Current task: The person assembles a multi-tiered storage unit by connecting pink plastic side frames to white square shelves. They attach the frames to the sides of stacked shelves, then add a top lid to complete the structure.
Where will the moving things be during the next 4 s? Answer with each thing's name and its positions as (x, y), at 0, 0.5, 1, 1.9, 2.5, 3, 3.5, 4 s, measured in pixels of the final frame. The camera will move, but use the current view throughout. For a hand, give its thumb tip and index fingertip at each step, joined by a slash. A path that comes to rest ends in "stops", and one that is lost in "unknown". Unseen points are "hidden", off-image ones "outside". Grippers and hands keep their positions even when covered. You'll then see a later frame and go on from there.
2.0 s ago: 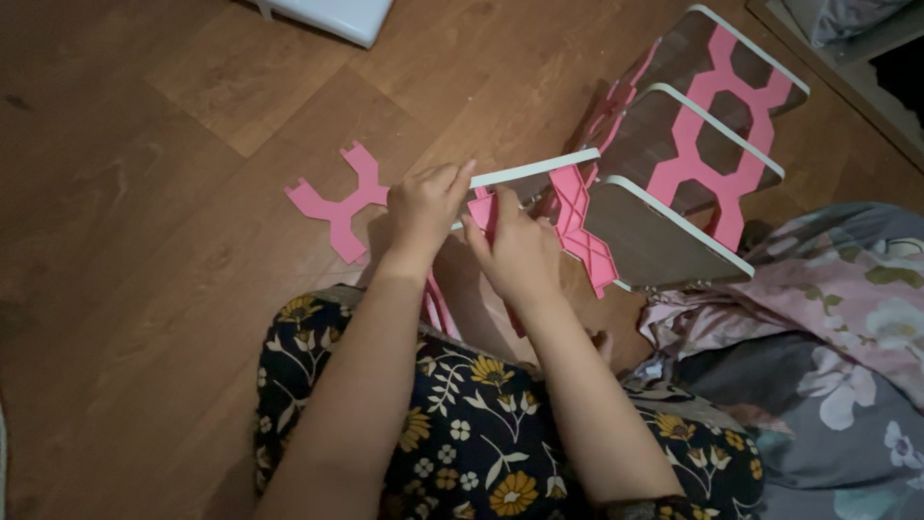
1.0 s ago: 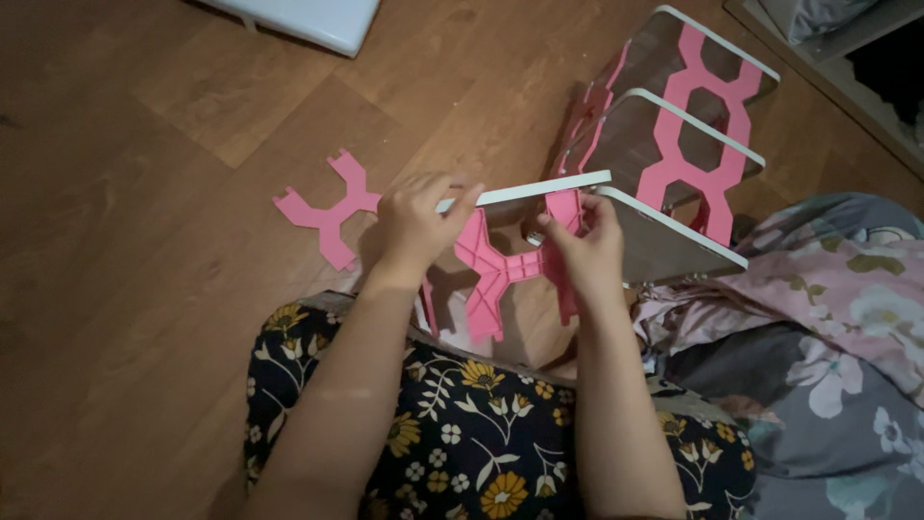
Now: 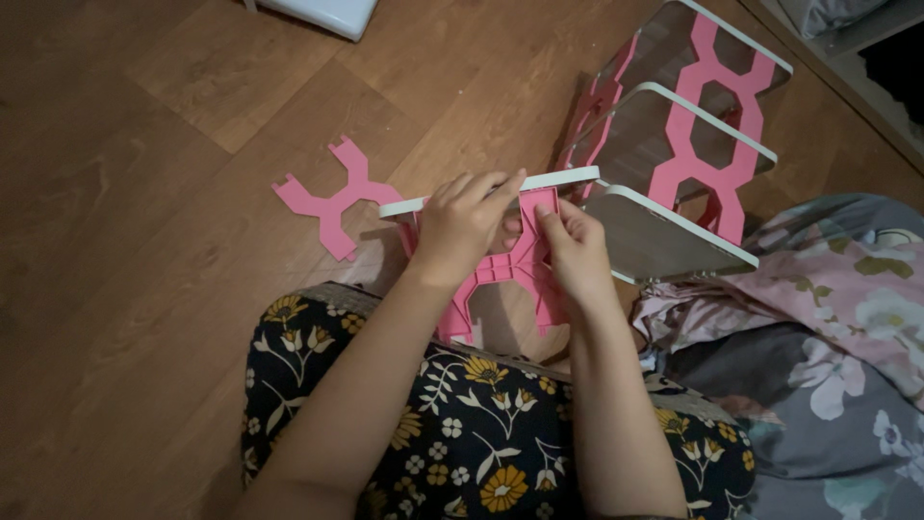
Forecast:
white square shelf panel: (491, 196) (455, 137) (458, 129) (380, 73) (409, 81) (431, 105) (505, 130) (501, 150)
pink X-shaped side frame: (497, 267) (494, 285) (531, 254) (518, 248) (455, 260) stops
pink X-shaped side frame: (409, 240) (473, 255) (447, 258) (450, 188) (478, 193) (467, 227) (494, 220) (515, 220)
left hand: (508, 213)/(520, 173) (443, 138)/(446, 108) (436, 147)/(420, 118) (360, 144)/(331, 114) (371, 139)/(348, 117) (403, 133)/(381, 94) (420, 143)/(415, 143) (431, 174)/(437, 146)
right hand: (540, 207)/(519, 206) (542, 224)/(533, 212) (603, 222)/(587, 207) (564, 240)/(562, 230) (492, 247)/(513, 214) (496, 257)/(493, 240) (552, 227)/(541, 220) (568, 221)/(549, 225)

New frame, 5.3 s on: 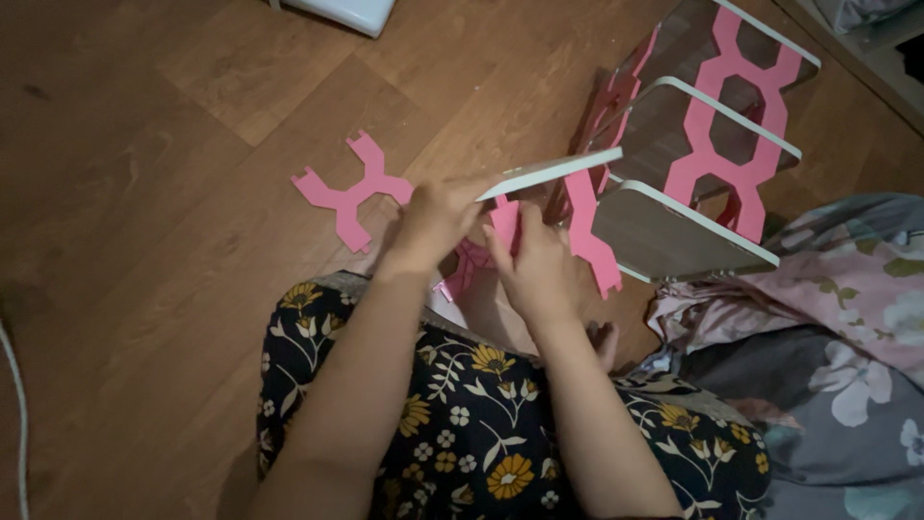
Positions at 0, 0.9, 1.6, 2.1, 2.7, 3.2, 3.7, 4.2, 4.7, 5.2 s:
white square shelf panel: (537, 175) (548, 172) (544, 165) (504, 176) (480, 110) (369, 94) (443, 97) (428, 153) (425, 160) (463, 155)
pink X-shaped side frame: (552, 234) (528, 251) (514, 246) (488, 264) (491, 268) (477, 227) (454, 261) stops
pink and white tiered shelf unit: (693, 142) (693, 142) (693, 142) (693, 142) (693, 142) (693, 142) (693, 142) (693, 142) (693, 142) (709, 156)
left hand: (483, 201)/(498, 179) (465, 192)/(480, 155) (453, 171)/(468, 154) (492, 206)/(499, 181) (434, 177)/(427, 148) (356, 131)/(342, 120) (373, 132)/(372, 114) (394, 170)/(385, 171) (418, 173)/(412, 181) (436, 175)/(434, 184)
right hand: (488, 230)/(516, 212) (577, 212)/(567, 211) (564, 212)/(561, 210) (521, 224)/(522, 222) (523, 230)/(523, 233) (519, 235)/(512, 227) (530, 224)/(517, 219) (520, 229)/(498, 230) (561, 214)/(542, 208) (755, 253)/(787, 242)

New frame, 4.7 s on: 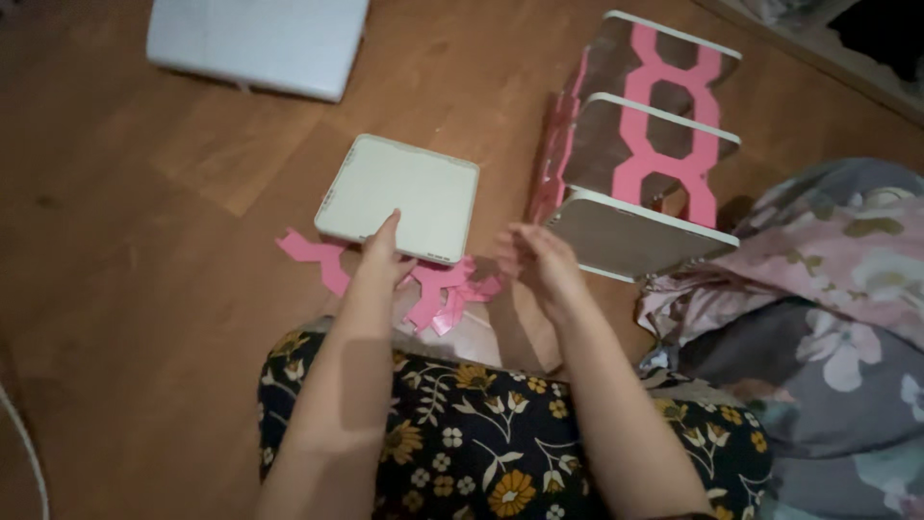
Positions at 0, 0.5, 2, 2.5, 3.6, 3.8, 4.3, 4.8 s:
white square shelf panel: (400, 198) (515, 177) stops
pink and white tiered shelf unit: (642, 147) (658, 156) (657, 162) (653, 159) (635, 204) stops
left hand: (398, 211)/(396, 218) (414, 209)/(415, 218) (426, 214)/(427, 219) (430, 217)/(430, 220) (502, 258)/(489, 218) (515, 262)/(497, 222) (517, 257)/(515, 210) (521, 260)/(522, 217)
right hand: (527, 228)/(510, 226) (719, 240)/(749, 225) (607, 234)/(631, 198) (600, 227)/(631, 194) (611, 280)/(620, 274) (597, 268)/(605, 264) (549, 288)/(554, 260) (547, 286)/(549, 256)

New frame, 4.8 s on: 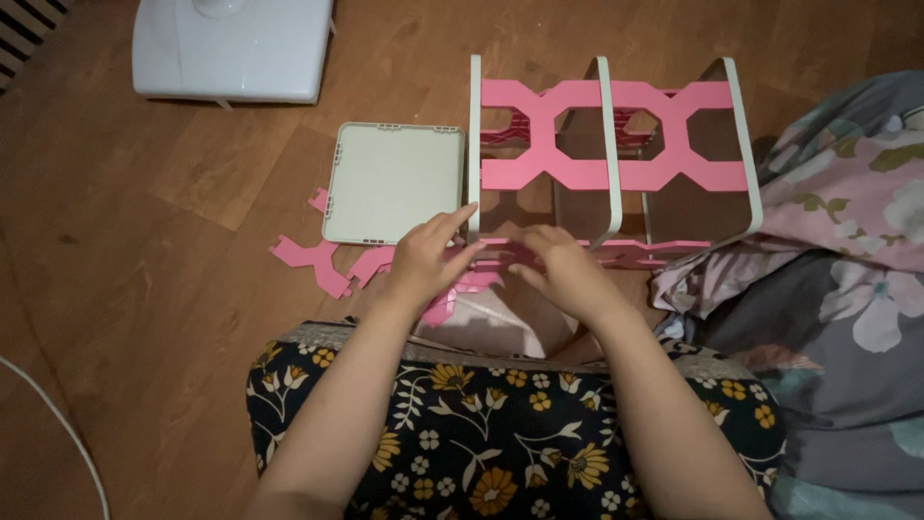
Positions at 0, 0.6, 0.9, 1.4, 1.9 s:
left hand: (483, 248)/(476, 203) (486, 264)/(478, 240) (499, 248)/(460, 208) (507, 262)/(493, 194) (506, 264)/(493, 196)
right hand: (516, 271)/(517, 238) (518, 237)/(524, 205) (501, 236)/(494, 183) (506, 221)/(500, 199) (510, 218)/(501, 199)

